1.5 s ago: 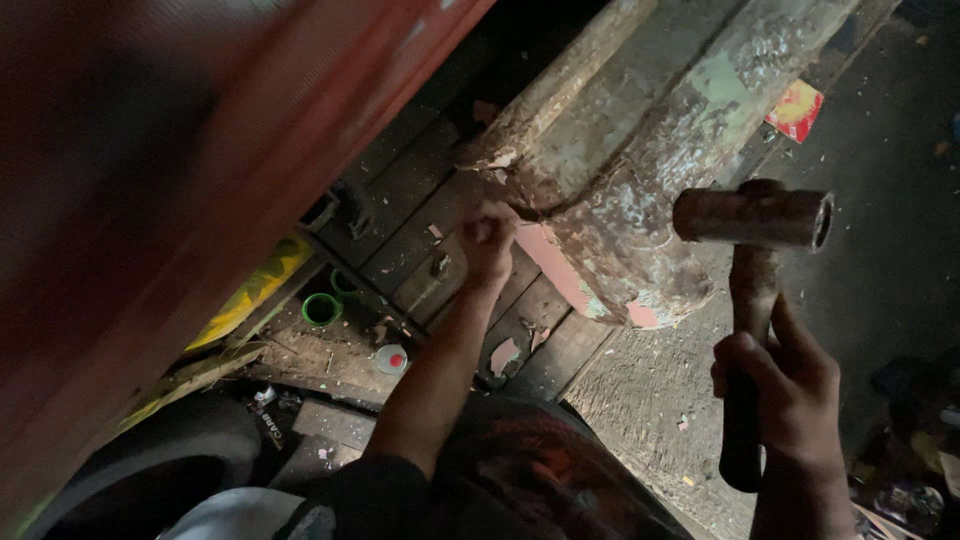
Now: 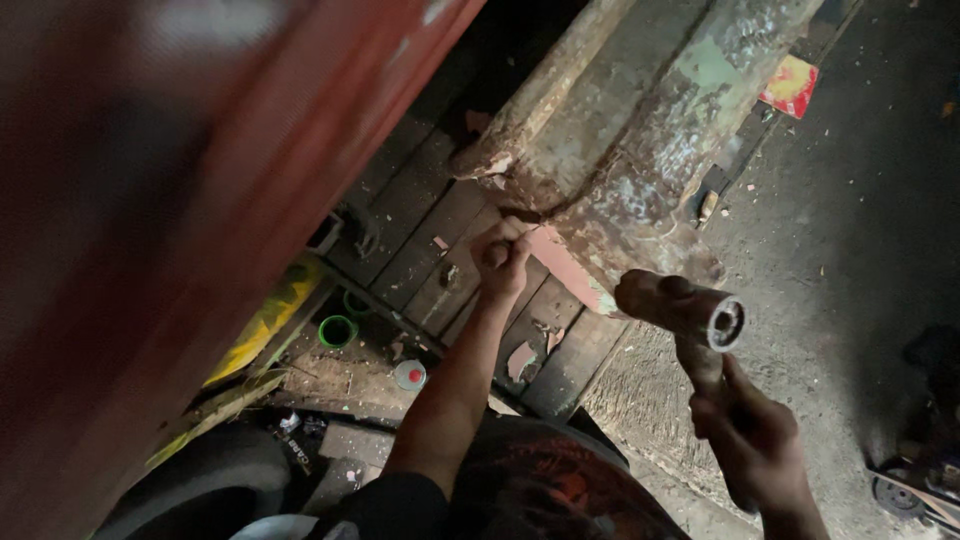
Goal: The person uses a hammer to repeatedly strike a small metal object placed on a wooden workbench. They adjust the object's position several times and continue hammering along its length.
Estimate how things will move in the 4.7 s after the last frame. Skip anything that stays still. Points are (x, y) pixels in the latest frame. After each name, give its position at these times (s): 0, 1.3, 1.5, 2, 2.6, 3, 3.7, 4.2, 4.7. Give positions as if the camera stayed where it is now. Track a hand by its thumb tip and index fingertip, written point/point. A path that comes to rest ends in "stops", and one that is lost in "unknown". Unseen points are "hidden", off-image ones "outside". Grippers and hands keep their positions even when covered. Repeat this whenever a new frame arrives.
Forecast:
metal-headed hammer: (699, 353) (723, 326) (717, 323) (723, 320) (713, 314) (725, 275) (718, 250) (716, 290) (719, 267)
thin metal chisel: (502, 251) (491, 220) (499, 215) (511, 212) (472, 209) (477, 221) (461, 212) (480, 194) (493, 184)
left hand: (526, 233)/(517, 249) (505, 200)/(501, 216) (515, 199)/(511, 211) (532, 194)/(522, 214) (481, 192)/(474, 210) (476, 203)/(472, 221) (469, 190)/(463, 195) (488, 180)/(477, 187) (515, 182)/(504, 188)
right hand: (703, 412)/(716, 355) (718, 383)/(739, 327) (712, 381)/(733, 324) (720, 376)/(743, 321) (709, 367)/(727, 315) (736, 322)/(736, 274) (729, 297)/(725, 249) (708, 348)/(722, 297) (715, 326)/(727, 269)

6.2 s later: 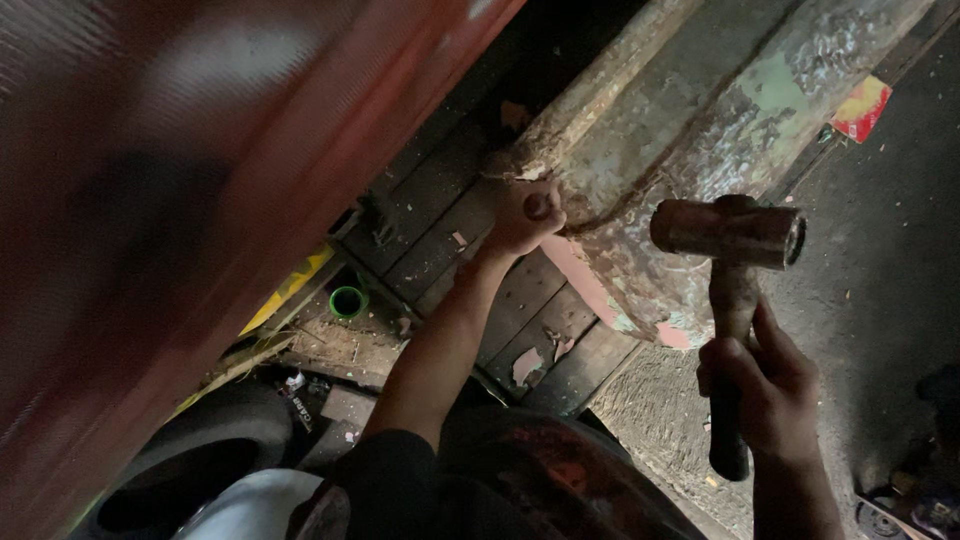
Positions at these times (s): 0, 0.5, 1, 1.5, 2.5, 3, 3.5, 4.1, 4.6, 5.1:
metal-headed hammer: (734, 285) (733, 289) (715, 285) (671, 281) (706, 317) (602, 281) (604, 281) (635, 272) (663, 282) (655, 297)
thin metal chisel: (538, 207) (541, 215) (563, 226) (564, 230) (523, 228) (551, 232) (554, 218) (561, 218) (508, 218) (522, 211)
left hand: (567, 211)/(545, 219) (558, 230)/(548, 228) (578, 236)/(558, 236) (581, 232)/(561, 238) (547, 228)/(539, 232) (584, 233)/(579, 192) (586, 224)/(574, 216) (600, 230)/(598, 203) (522, 192)/(504, 216) (543, 200)/(531, 213)
right hand: (724, 345)/(743, 288) (725, 351)/(742, 295) (718, 354)/(734, 306) (666, 332)/(686, 281) (696, 370)/(721, 312) (623, 344)/(634, 292) (623, 337)/(635, 282) (633, 329)/(639, 298) (664, 341)/(687, 296) (653, 355)/(674, 308)

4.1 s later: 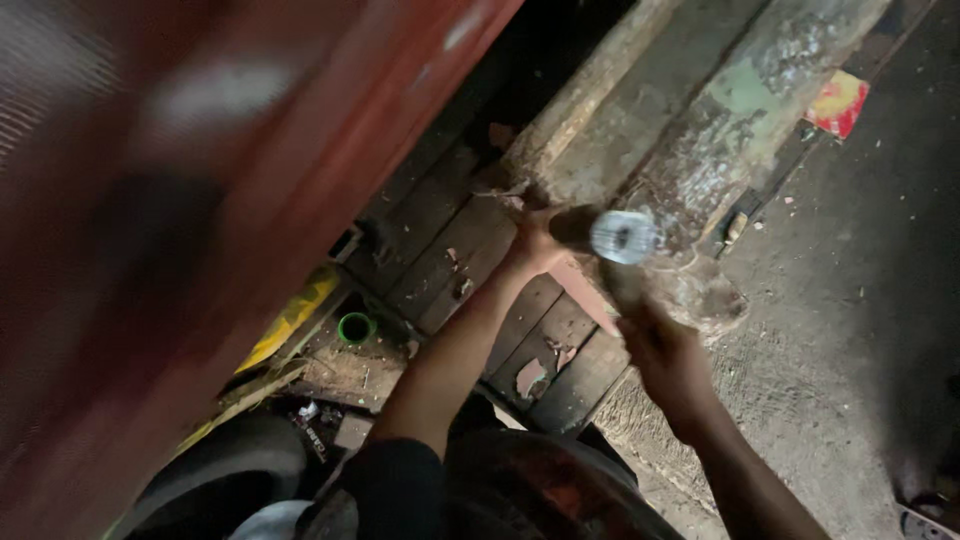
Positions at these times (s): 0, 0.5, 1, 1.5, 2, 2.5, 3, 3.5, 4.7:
metal-headed hammer: (619, 273) (647, 280) (640, 295) (559, 258) (656, 279) (653, 275) (615, 193) (576, 131) (534, 112)
thin metal chisel: (549, 228) (498, 231) (511, 224) (504, 228) (497, 233) (508, 212) (509, 204) (525, 209) (527, 190)
left hand: (588, 237)/(583, 212) (509, 206)/(494, 230) (530, 213)/(520, 226) (558, 236)/(549, 224) (514, 209)/(501, 226) (529, 200)/(510, 211) (530, 192)/(516, 191) (544, 203)/(529, 227) (547, 191)/(519, 206)
right hand: (621, 327)/(627, 298) (651, 337)/(672, 292) (642, 351)/(661, 305) (583, 304)/(579, 256) (661, 342)/(680, 287) (657, 346)/(673, 289) (635, 252)/(644, 200) (620, 197)/(609, 184) (598, 146)/(535, 122)

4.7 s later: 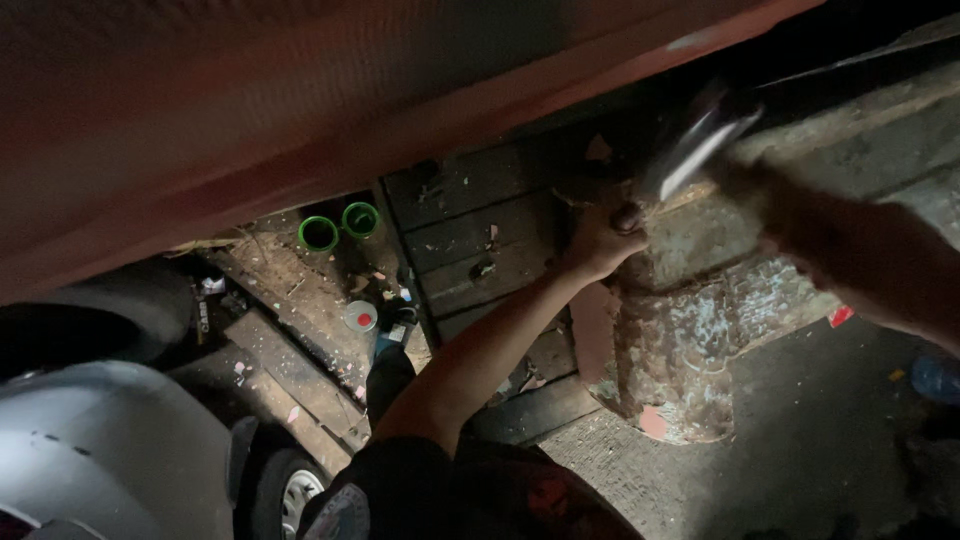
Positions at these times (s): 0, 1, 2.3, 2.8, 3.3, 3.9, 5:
metal-headed hammer: (735, 171) (776, 148) (779, 146) (782, 146) (730, 171) (815, 185) (841, 218)
thin metal chisel: (624, 224) (637, 203) (637, 214) (630, 203) (645, 217) (632, 212) (632, 242)
left hand: (640, 236)/(609, 234) (661, 215)/(643, 219) (666, 211)/(646, 213) (662, 193)/(643, 199) (674, 224)/(649, 226) (659, 216)/(626, 206) (654, 256)/(629, 248)
right hand: (773, 242)/(730, 181) (804, 209)/(821, 150) (812, 217)/(826, 148) (810, 211)/(826, 151) (773, 243)/(782, 194) (834, 252)/(857, 196) (840, 296)/(892, 225)

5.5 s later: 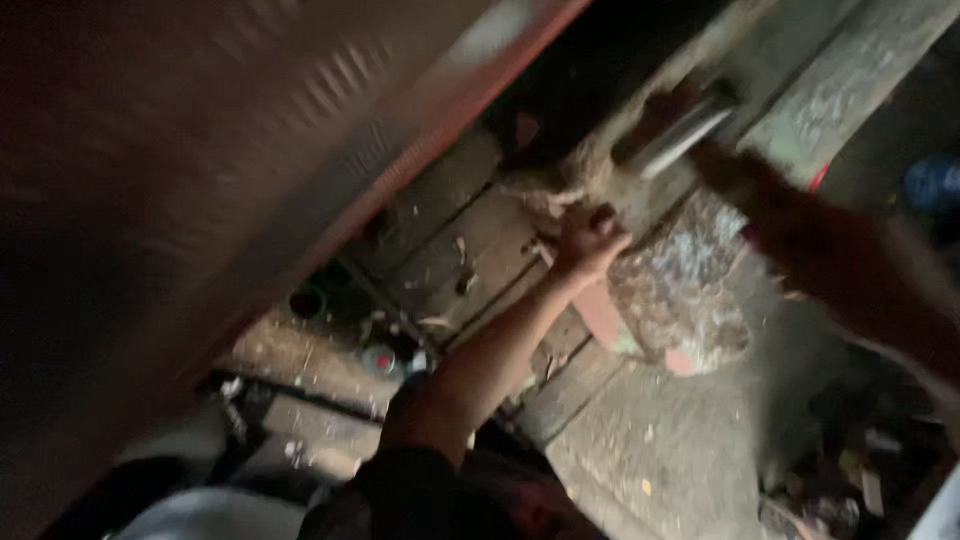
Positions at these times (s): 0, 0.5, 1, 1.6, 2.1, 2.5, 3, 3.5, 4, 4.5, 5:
metal-headed hammer: (711, 160) (735, 176) (722, 211) (707, 208) (708, 199) (696, 181) (612, 204) (628, 220) (571, 236) (571, 230) (550, 218)
thin metal chisel: (603, 225) (575, 222) (585, 240) (597, 241) (579, 229) (571, 226) (564, 255) (541, 248) (549, 250) stops
left hand: (622, 224)/(592, 231) (602, 223)/(577, 228) (611, 237)/(584, 250) (621, 245)/(601, 252) (607, 233)/(578, 233) (593, 221)/(569, 232) (587, 248)/(564, 255) (552, 231)/(533, 240) (563, 231)/(552, 239) (572, 229)/(550, 246) (574, 228)/(551, 244)
right hand: (762, 231)/(777, 150) (762, 251)/(779, 175) (751, 301)/(750, 211) (747, 296)/(754, 217) (745, 269)/(753, 197) (734, 263)/(728, 178) (668, 268)/(643, 195) (696, 278)/(678, 213) (623, 295)/(589, 241) (640, 302)/(607, 224) (594, 281)/(557, 203)

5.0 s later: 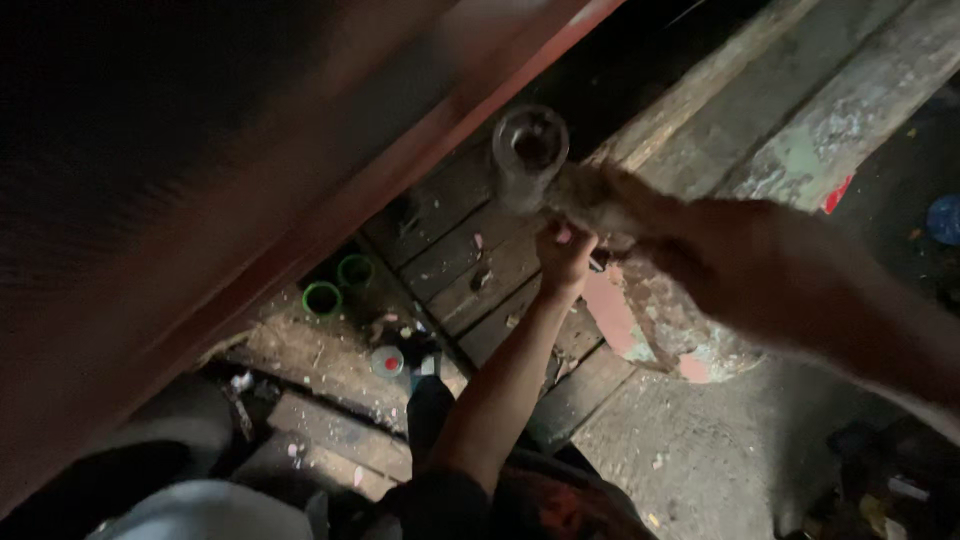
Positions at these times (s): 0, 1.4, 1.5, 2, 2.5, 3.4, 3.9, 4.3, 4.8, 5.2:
metal-headed hammer: (576, 187) (753, 247) (772, 246) (703, 229) (590, 259) (607, 266) (708, 245) (699, 258) (689, 244) (652, 247)
left hand: (592, 224)/(569, 240) (600, 253)/(583, 265) (593, 247)/(579, 255) (597, 241)/(572, 252) (595, 249)/(577, 261) (616, 256)/(595, 270) (594, 251)/(579, 264) (585, 233)/(580, 252) (611, 243)/(583, 254) (622, 254)/(615, 252)
right hand: (616, 248)/(583, 174) (788, 326)/(810, 252) (803, 335)/(833, 265) (729, 299)/(738, 223) (685, 330)/(625, 279) (641, 326)/(609, 263) (753, 318)/(749, 246) (730, 328)/(737, 253) (724, 323)/(726, 253) (679, 302)/(665, 233)

